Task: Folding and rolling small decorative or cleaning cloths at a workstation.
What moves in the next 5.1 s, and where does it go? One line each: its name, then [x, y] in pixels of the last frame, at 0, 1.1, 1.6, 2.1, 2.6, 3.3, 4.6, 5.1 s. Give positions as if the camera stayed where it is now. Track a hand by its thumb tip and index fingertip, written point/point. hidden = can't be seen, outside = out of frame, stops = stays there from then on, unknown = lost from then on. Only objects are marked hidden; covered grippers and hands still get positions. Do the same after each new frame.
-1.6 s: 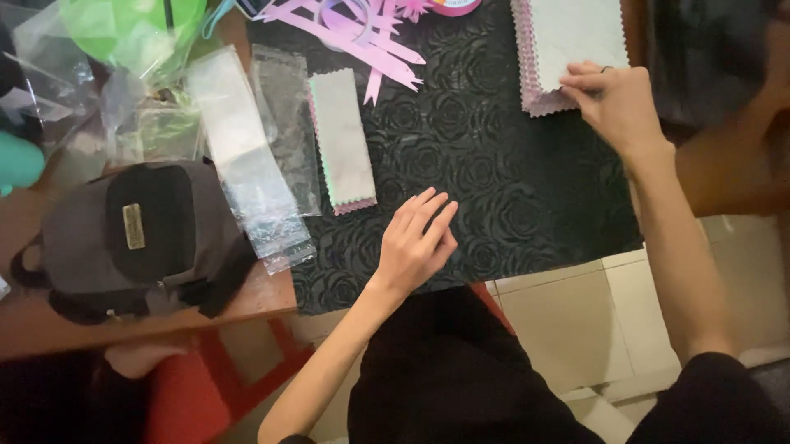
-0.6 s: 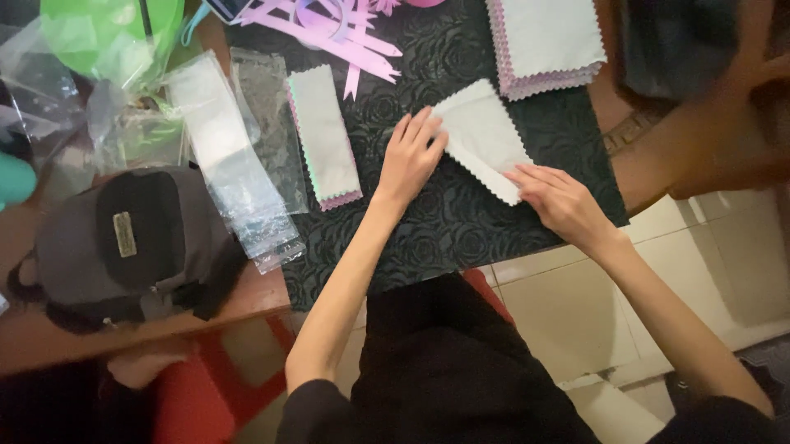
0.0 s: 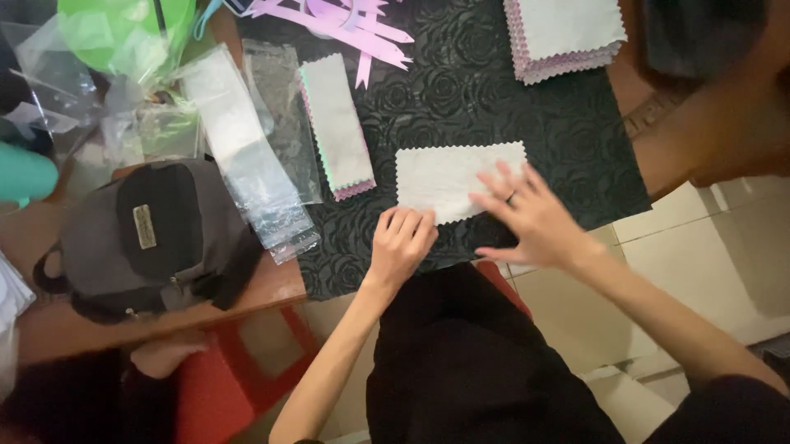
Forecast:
mint green and white cloth: [457, 180] [461, 176] [459, 176] [459, 172] [459, 173] [335, 74] [333, 111] [334, 114]
left hand: [430, 221]/[430, 215] [399, 178]/[397, 174] [420, 190]/[412, 173] [435, 201]/[436, 162] [428, 199]/[430, 179] [300, 111]/[314, 70] [372, 186]/[367, 152] [374, 192]/[372, 157]
right hand: [478, 249]/[469, 196] [519, 164]/[521, 160] [505, 175]/[523, 141] [453, 216]/[465, 174] [500, 192]/[491, 167] [352, 53]/[331, 56] [334, 123]/[301, 100] [439, 54]/[426, 7]

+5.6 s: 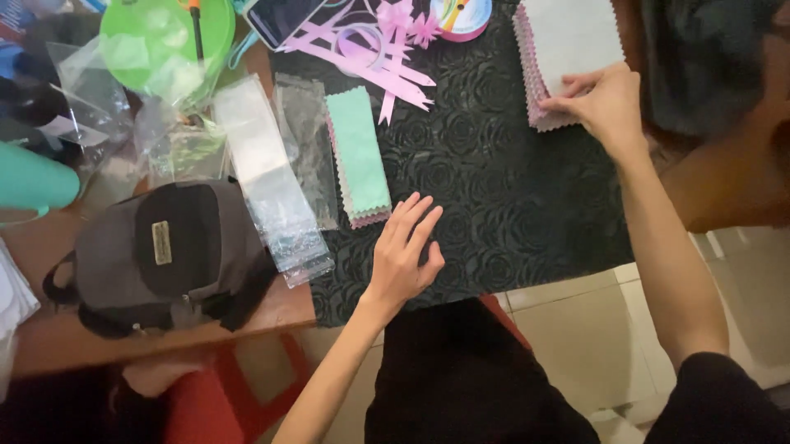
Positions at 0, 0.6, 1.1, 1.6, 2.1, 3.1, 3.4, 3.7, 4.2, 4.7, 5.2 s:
pink and white zigzag-edged cloth: [574, 37] [513, 163] [479, 209] [483, 191] [484, 187] [479, 186] [482, 186] [495, 166] [344, 121] [354, 147] [356, 144]
left hand: [431, 239]/[440, 210] [461, 160]/[462, 160] [438, 250]/[439, 246] [422, 186]/[422, 176] [418, 180]/[421, 177] [447, 218]/[448, 195] [444, 211]/[447, 203] [452, 173]/[465, 168] [343, 158]/[343, 166] [361, 197]/[372, 189] [383, 218]/[379, 187]
right hand: [537, 101]/[557, 98] [524, 223]/[528, 230] [534, 240]/[532, 241] [536, 185]/[539, 169] [537, 172]/[542, 165] [517, 204]/[519, 190] [529, 204]/[524, 193] [537, 162]/[539, 155] [366, 70]/[357, 78] [347, 90]/[347, 95] [476, 95]/[485, 62]

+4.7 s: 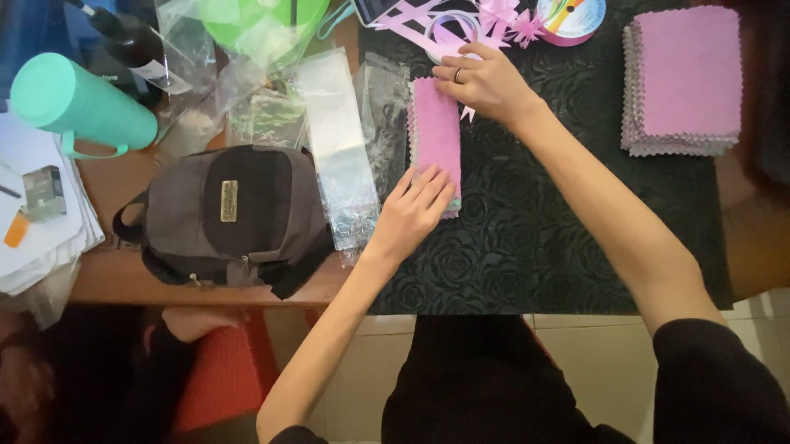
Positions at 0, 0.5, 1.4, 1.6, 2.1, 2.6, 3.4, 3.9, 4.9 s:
pink and white zigzag-edged cloth: [689, 72] [689, 72] [690, 61] [687, 62] [690, 61] [690, 49] [691, 63] [691, 57] [544, 176]
left hand: [438, 191]/[451, 185] [457, 217]/[462, 185] [513, 239]/[536, 224] [513, 242]/[538, 226] [514, 247]/[537, 230] [523, 251]/[545, 234] [551, 222]/[567, 197] [544, 219]/[561, 193] [515, 169]/[519, 167]
right hand: [442, 78]/[440, 83] [576, 106]/[596, 72] [643, 121]/[649, 122] [642, 103]/[657, 112] [642, 114]/[657, 113] [675, 115]/[668, 122] [657, 120]/[649, 120] [662, 114]/[668, 118] [569, 254]/[587, 234]

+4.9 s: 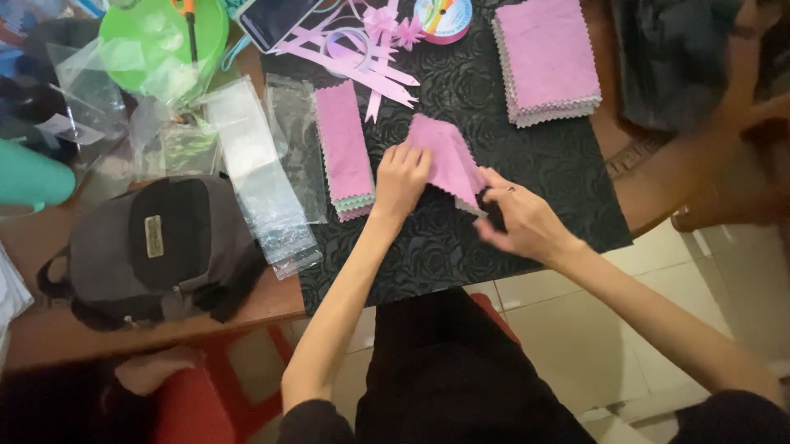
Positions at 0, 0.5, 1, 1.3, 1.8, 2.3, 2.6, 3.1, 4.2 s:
pink and white zigzag-edged cloth: [447, 158] [458, 123] [453, 193] [452, 181] [446, 180] [445, 178] [445, 176] [444, 178] [409, 175]
left hand: [423, 157]/[426, 154] [417, 136]/[427, 119] [402, 234]/[417, 204] [400, 198]/[400, 196] [397, 203]/[401, 194] [413, 202]/[394, 179] [442, 232]/[440, 191] [430, 227]/[436, 190] [347, 178]/[352, 163]
right hand: [474, 222]/[484, 200] [534, 134]/[530, 124] [509, 207]/[503, 196] [505, 173]/[507, 165] [496, 165]/[497, 164] [495, 168]/[499, 164] [444, 227]/[441, 193] [465, 221]/[484, 185] [435, 164]/[416, 156]

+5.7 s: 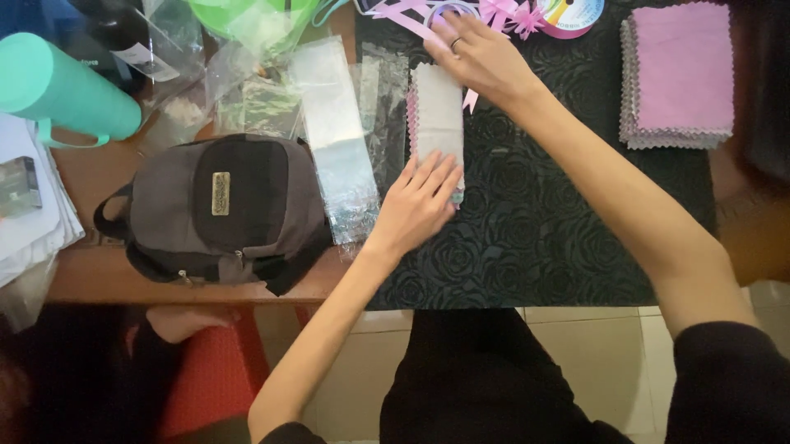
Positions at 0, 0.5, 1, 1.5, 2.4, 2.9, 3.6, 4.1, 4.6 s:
pink and white zigzag-edged cloth: [683, 67] [683, 67] [686, 55] [702, 44] [558, 204] [552, 209] [554, 195] stops
left hand: [450, 199]/[461, 169] [453, 214]/[464, 175] [492, 232]/[520, 201] [555, 230]/[577, 203] [516, 217]/[537, 199] [483, 228]/[493, 221] [493, 181]/[494, 172] [522, 229]/[538, 190] [514, 224]/[537, 186]
right hand: [445, 44]/[429, 38] [440, 130]/[416, 95] [637, 89]/[652, 93] [667, 83]/[677, 85] [625, 228]/[629, 227] [606, 246]/[607, 236] [611, 194]/[621, 194] [551, 236]/[551, 205] [567, 241]/[599, 212]

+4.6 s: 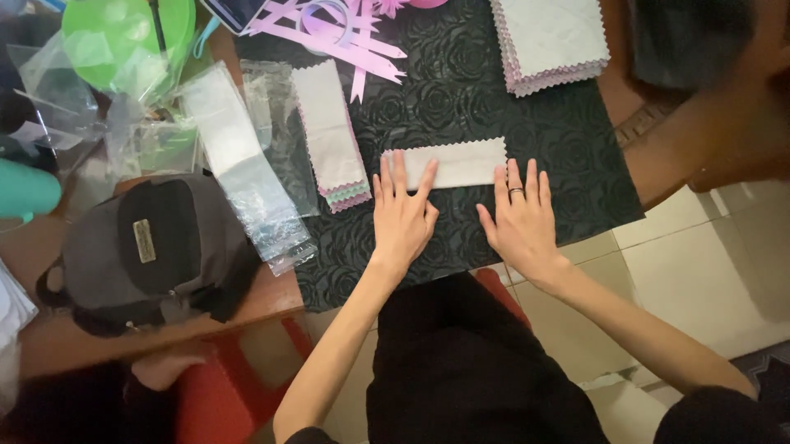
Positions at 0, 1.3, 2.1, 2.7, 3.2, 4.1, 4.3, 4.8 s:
pink and white zigzag-edged cloth: [447, 164] [313, 119] [319, 132] [317, 131] [320, 140] [321, 124] stops
white zigzag-edged cloth: [555, 33] [555, 33] [555, 33] [555, 33] [555, 33] outside outside outside
left hand: [426, 201]/[434, 160] [329, 166]/[339, 152] [360, 205]/[340, 166] [353, 204]/[332, 178] [355, 208]/[344, 175] [408, 223]/[410, 195] [411, 206]/[415, 181] [434, 198]/[445, 175]
right hand: [477, 205]/[497, 170] [292, 52]/[308, 63] [316, 134]/[289, 102] [305, 151]/[281, 112] [305, 142]/[279, 98] [515, 21]/[522, 23] [529, 8]/[538, 13] [513, 29]/[541, 14]

